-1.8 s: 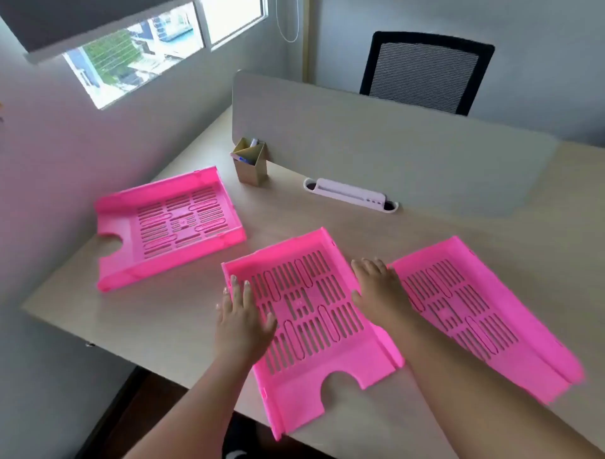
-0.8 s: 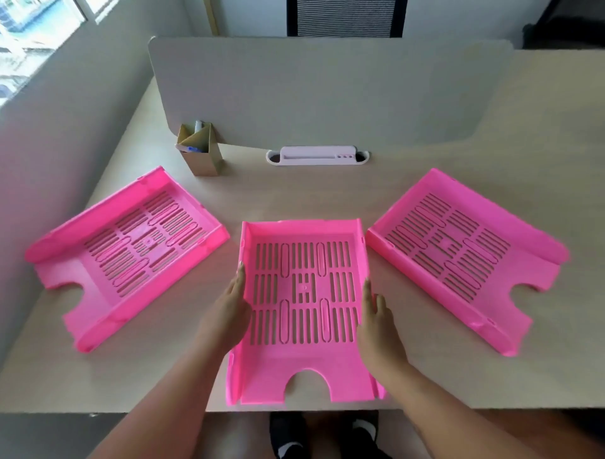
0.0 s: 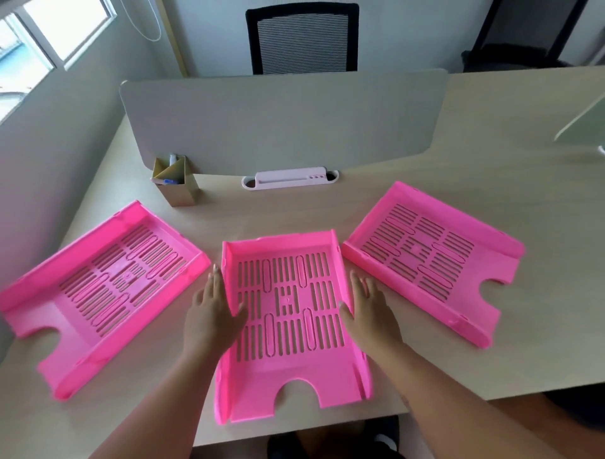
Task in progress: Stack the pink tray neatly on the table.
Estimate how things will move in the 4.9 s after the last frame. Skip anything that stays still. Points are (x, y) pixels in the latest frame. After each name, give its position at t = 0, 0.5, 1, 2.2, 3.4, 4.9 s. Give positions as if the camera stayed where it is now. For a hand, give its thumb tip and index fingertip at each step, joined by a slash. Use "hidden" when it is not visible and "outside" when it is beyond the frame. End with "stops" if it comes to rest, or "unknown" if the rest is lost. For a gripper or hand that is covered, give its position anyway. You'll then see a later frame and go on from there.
pink plastic letter tray: (430, 257) (428, 257) (431, 266) (292, 308) (291, 304) (313, 245)
left hand: (244, 306)/(215, 265) (376, 250)/(352, 238) (401, 274)/(399, 276) (223, 280)/(225, 292) (225, 302)/(239, 319) (252, 232)/(254, 254)
right hand: (343, 298)/(356, 266) (453, 222)/(456, 212) (484, 223)/(486, 228) (359, 284)/(360, 294) (353, 281)/(355, 286) (349, 219)/(366, 211)

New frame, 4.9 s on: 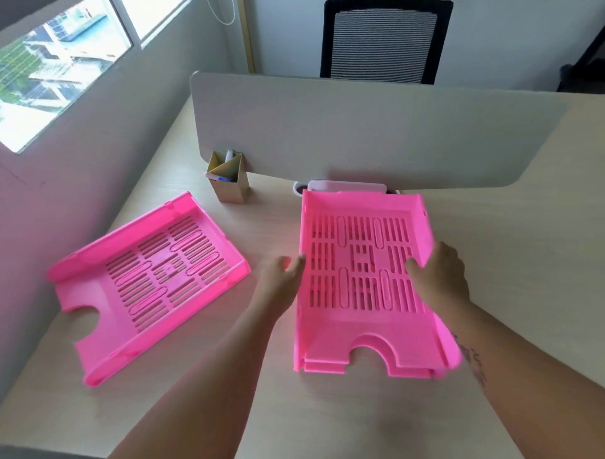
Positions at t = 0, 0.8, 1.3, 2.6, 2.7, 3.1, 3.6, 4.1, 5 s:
pink plastic letter tray: (366, 279) (370, 345) stops
pink plastic letter tray: (153, 281) (173, 278) (173, 283) (359, 262) (358, 260) (359, 254) (365, 254) (368, 252) (363, 246)
left hand: (302, 253)/(299, 276) (94, 258)/(84, 252) (75, 253)/(63, 261) (297, 266)/(296, 282) (296, 264)/(295, 279) (310, 269)/(299, 267) (301, 325)/(304, 307) (316, 329)/(312, 313) (312, 318)/(310, 306)
right hand: (412, 257)/(433, 249) (199, 284)/(219, 286) (220, 264)/(235, 264) (446, 238)/(442, 224) (445, 239)/(441, 224) (442, 250)/(438, 231) (450, 334)/(441, 308) (449, 326)/(441, 314) (448, 322)/(441, 308)

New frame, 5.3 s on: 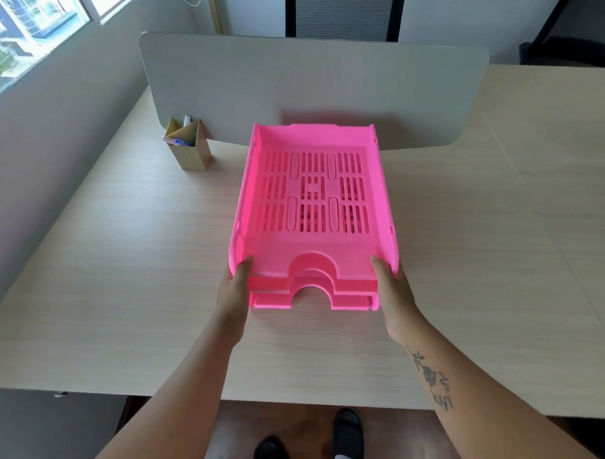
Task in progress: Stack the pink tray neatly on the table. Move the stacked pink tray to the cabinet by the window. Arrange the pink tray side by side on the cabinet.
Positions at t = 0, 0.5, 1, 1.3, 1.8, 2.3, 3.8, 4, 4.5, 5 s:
pink plastic letter tray: (274, 302) (274, 301) (238, 276) (146, 314) hidden hidden hidden hidden hidden hidden
pink plastic letter tray: (312, 278) (311, 278) (283, 244) (204, 245) outside hidden hidden hidden hidden hidden
pink plastic letter tray: (313, 201) (313, 201) (279, 146) (151, 115) hidden hidden hidden hidden hidden hidden
left hand: (251, 259)/(257, 256) (250, 257)/(261, 256) (191, 205)/(214, 206) (13, 235)/(64, 226) unknown
right hand: (369, 256)/(370, 249) (367, 255)/(364, 253) (357, 204)/(347, 197) (287, 171)/(267, 160) unknown

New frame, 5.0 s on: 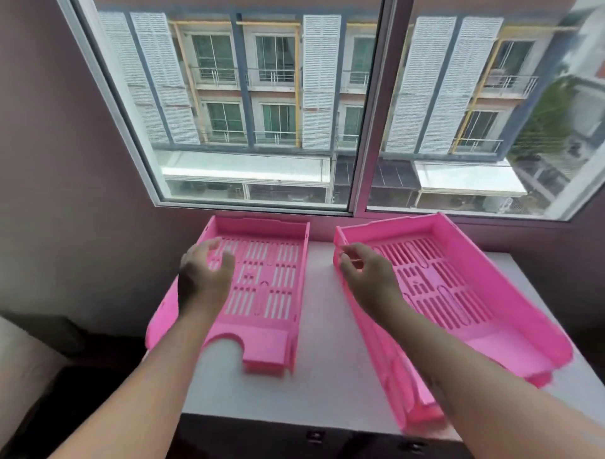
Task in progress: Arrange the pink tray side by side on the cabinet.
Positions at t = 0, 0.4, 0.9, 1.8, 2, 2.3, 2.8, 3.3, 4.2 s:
pink plastic letter tray: (402, 393) (402, 393) (386, 370) (357, 299) stops
pink plastic letter tray: (440, 293) (427, 299) (395, 293) (536, 297) (543, 309) (518, 319) (519, 314) (519, 306) (505, 304)
left hand: (228, 253)/(223, 246) (382, 300)/(358, 296) (335, 275)/(333, 290) (466, 274)/(475, 292) (470, 292)/(480, 314) (454, 297)/(442, 307) (479, 326)/(437, 296) (473, 354)/(425, 324) (307, 313)/(286, 294)
right hand: (345, 256)/(342, 248) (505, 285)/(507, 276) (474, 301)/(462, 304) outside outside outside/(597, 336) (578, 334)/(575, 303) (529, 384)/(501, 334) (426, 336)/(448, 305)

